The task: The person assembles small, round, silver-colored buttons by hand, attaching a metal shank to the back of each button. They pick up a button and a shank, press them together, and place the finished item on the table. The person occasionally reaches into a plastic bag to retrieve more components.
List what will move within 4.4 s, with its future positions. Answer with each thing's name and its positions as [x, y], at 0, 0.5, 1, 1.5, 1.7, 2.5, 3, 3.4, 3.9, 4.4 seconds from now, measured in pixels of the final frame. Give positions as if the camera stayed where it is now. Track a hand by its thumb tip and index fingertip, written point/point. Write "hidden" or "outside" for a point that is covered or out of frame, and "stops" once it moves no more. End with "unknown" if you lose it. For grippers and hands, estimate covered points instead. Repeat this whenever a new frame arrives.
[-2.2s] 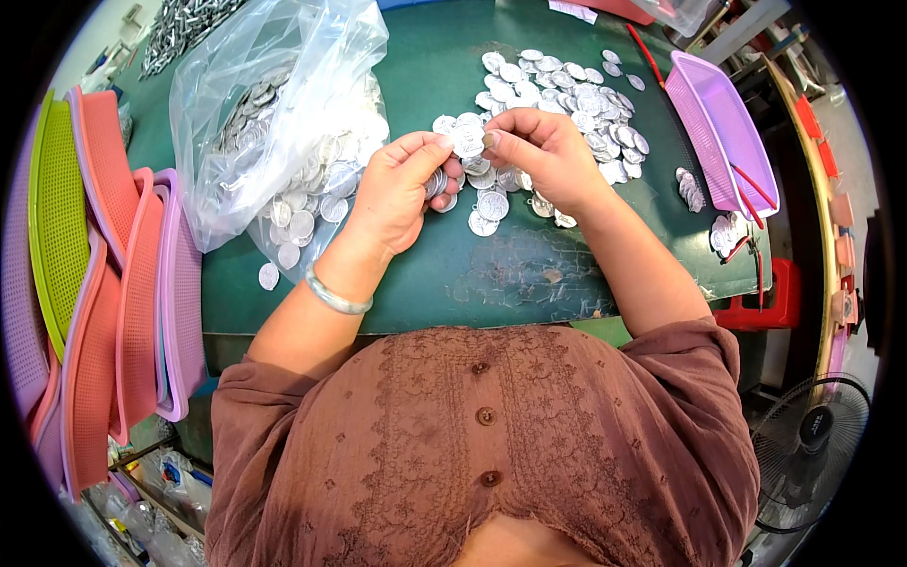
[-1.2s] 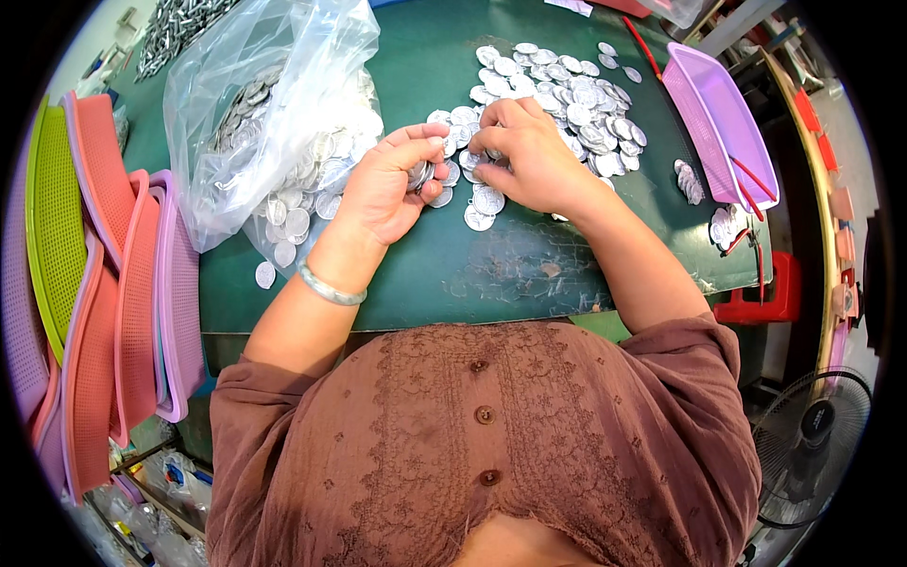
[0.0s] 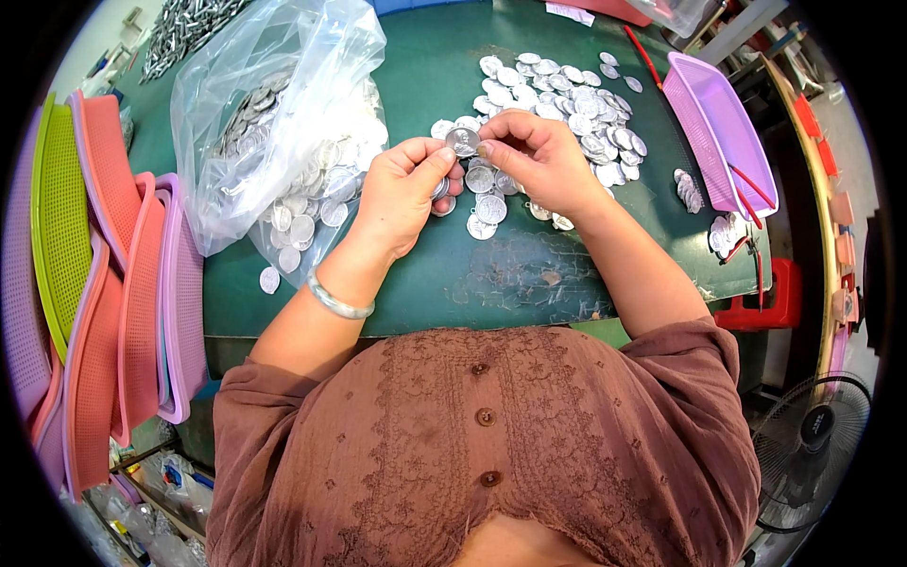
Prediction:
handful of silver discs: [441, 187] [439, 186] [435, 182] [414, 172] [413, 172] [432, 193] [427, 188] [414, 166] stops
round silver disc: [462, 142] [461, 145] [453, 146] [429, 146] [424, 150] hidden hidden hidden hidden hidden
round silver disc: hidden hidden hidden hidden hidden [467, 151] [465, 154] [466, 136] [474, 146] [420, 151]
left hand: [450, 151]/[460, 155] [448, 150]/[461, 154] [431, 147]/[459, 129] [417, 137]/[431, 126] [416, 138]/[431, 122] [448, 150]/[454, 160] [440, 140]/[447, 151] [458, 154]/[454, 148] [460, 160]/[457, 143] [414, 133]/[417, 136]
right hand: [485, 151]/[483, 144] [486, 154]/[482, 147] [485, 160]/[482, 149] [483, 148]/[480, 120] [477, 157]/[471, 131] [488, 137]/[475, 134] [488, 150]/[480, 148] [483, 153]/[476, 144] [473, 163]/[465, 152] [496, 139]/[496, 121]

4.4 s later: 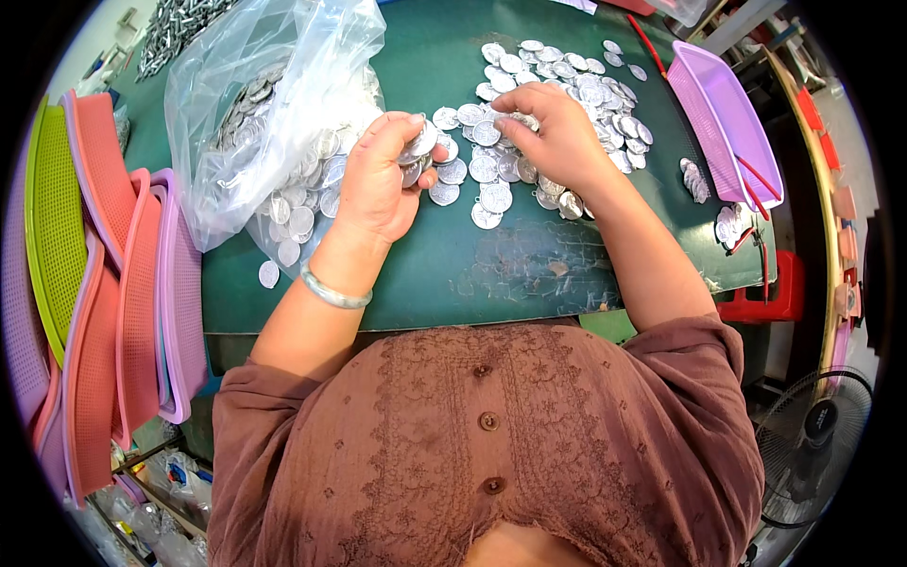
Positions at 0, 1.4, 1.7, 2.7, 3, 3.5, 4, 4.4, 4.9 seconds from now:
handful of silver discs: [415, 160] [431, 175] [434, 176] [432, 177] [433, 177] [438, 173] [443, 177] [442, 177] [449, 178]
left hand: [416, 121]/[419, 124] [440, 130]/[448, 135] [442, 131]/[452, 142] [450, 138]/[458, 123] [448, 137]/[457, 121] [448, 137]/[461, 115] [456, 141]/[464, 112] [457, 141]/[465, 111] [459, 148]/[470, 115]
right hand: [500, 127]/[499, 109] [489, 137]/[478, 121] [491, 123]/[480, 123] [488, 141]/[484, 130] [485, 146]/[483, 135] [484, 147]/[484, 137] [480, 150]/[482, 140] [479, 152]/[481, 142] [481, 158]/[481, 146]

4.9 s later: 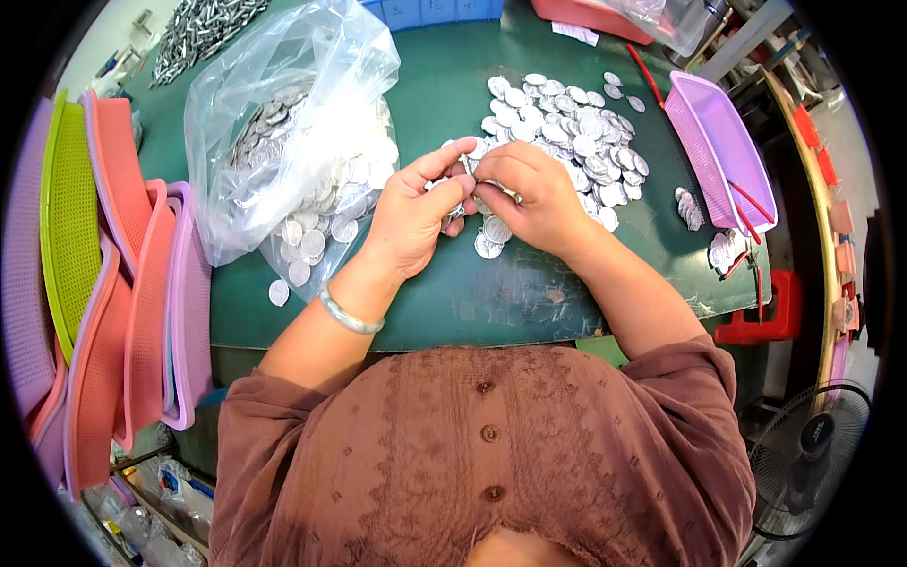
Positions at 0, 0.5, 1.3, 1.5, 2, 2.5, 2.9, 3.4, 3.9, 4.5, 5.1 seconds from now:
handful of silver discs: [455, 208] [459, 208] [281, 105] hidden hidden hidden hidden hidden hidden hidden hidden
round silver disc: [468, 166] [472, 168] [481, 146] [484, 143] [486, 147] [488, 148] [491, 153] [492, 145] [495, 142] [483, 150] [476, 159]
left hand: [464, 181]/[475, 148] [474, 178]/[480, 154] [280, 94]/[282, 85] [283, 86]/[281, 76] [475, 160]/[478, 132] [477, 153]/[488, 128] [486, 159]/[499, 136] [491, 149]/[503, 131] [484, 145]/[483, 153] [471, 148]/[475, 154] [461, 160]/[468, 156]
right hand: [485, 191]/[485, 179] [485, 191]/[485, 178] [487, 169]/[485, 134] [489, 168]/[487, 132] [492, 175]/[492, 130] [494, 173]/[487, 134] [498, 170]/[491, 137] [497, 163]/[492, 134] [500, 160]/[493, 137] [497, 165]/[497, 143] [497, 177]/[502, 163]

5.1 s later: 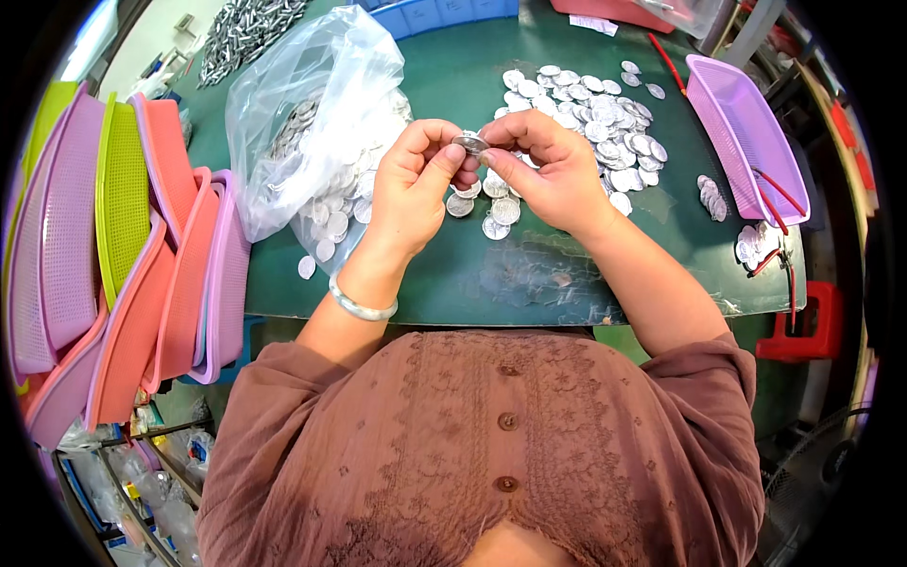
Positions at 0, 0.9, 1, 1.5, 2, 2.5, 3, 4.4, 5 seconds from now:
left hand: [458, 145]/[465, 142] [464, 156]/[473, 147] [463, 156]/[473, 147] [464, 155]/[473, 152] [467, 156]/[477, 157] [469, 158]/[479, 156] [466, 159]/[476, 148] [467, 163]/[478, 130] [460, 159]/[481, 150]
right hand: [491, 159]/[495, 146] [487, 165]/[485, 152] [487, 166]/[484, 151] [487, 171]/[480, 149] [488, 176]/[484, 152] [489, 176]/[485, 153] [490, 168]/[493, 157] [493, 176]/[488, 167] [499, 154]/[499, 147]

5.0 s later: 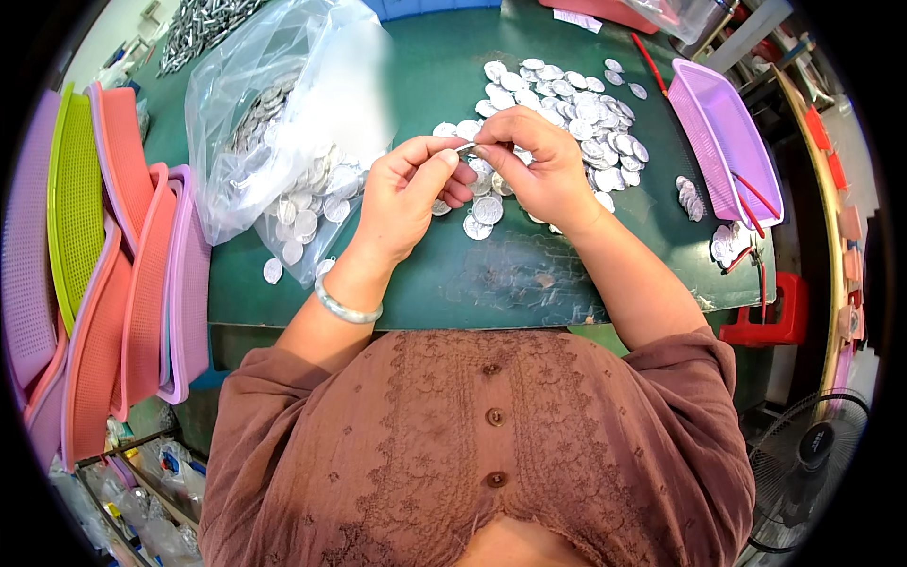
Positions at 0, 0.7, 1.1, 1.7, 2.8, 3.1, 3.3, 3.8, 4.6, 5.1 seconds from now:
round silver disc: [465, 147] [460, 157] [454, 148] [456, 147] [455, 141] [454, 143] [455, 144] [422, 169] [442, 165] hidden
left hand: [444, 154]/[465, 145] [442, 160]/[461, 153] [441, 163]/[452, 137] [444, 166]/[449, 132] [432, 152]/[445, 125] [433, 154]/[444, 127] [434, 152]/[445, 126] [410, 143]/[428, 143] [440, 162]/[450, 154] [444, 157]/[450, 149]
right hand: [487, 150]/[488, 144] [482, 160]/[477, 152] [479, 163]/[478, 152] [482, 158]/[478, 141] [475, 169]/[472, 157] [474, 171]/[470, 159] [475, 172]/[471, 161] [500, 148]/[494, 128] [490, 156]/[486, 141] [482, 152]/[473, 144]

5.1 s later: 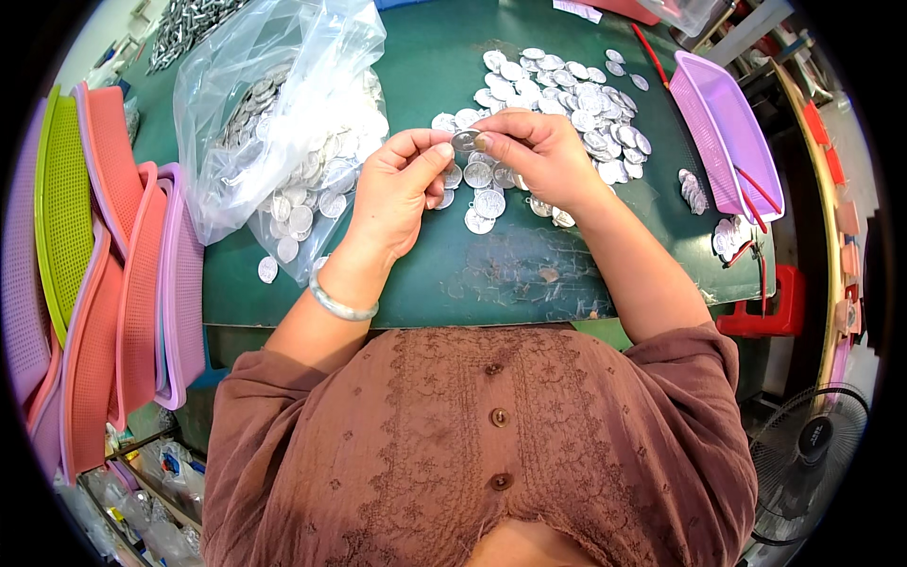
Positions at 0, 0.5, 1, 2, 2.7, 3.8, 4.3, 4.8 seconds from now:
round silver disc: [466, 140] [461, 141] [465, 143] [407, 174] [430, 191] hidden hidden hidden
round silver disc: hidden hidden hidden hidden [479, 136] [455, 151] [473, 147] [735, 251]
left hand: [445, 148]/[451, 140] [442, 146]/[448, 133] [443, 147]/[453, 148] [413, 144]/[420, 137] [447, 152]/[462, 157] [443, 148]/[458, 140] [424, 146]/[441, 138] [347, 124]/[377, 73]
right hand: [484, 144]/[474, 135] [483, 153]/[473, 137] [489, 133]/[470, 134] [495, 178]/[479, 157] [498, 128]/[490, 129] [481, 158]/[478, 141] [502, 157]/[498, 157] [736, 250]/[733, 251]

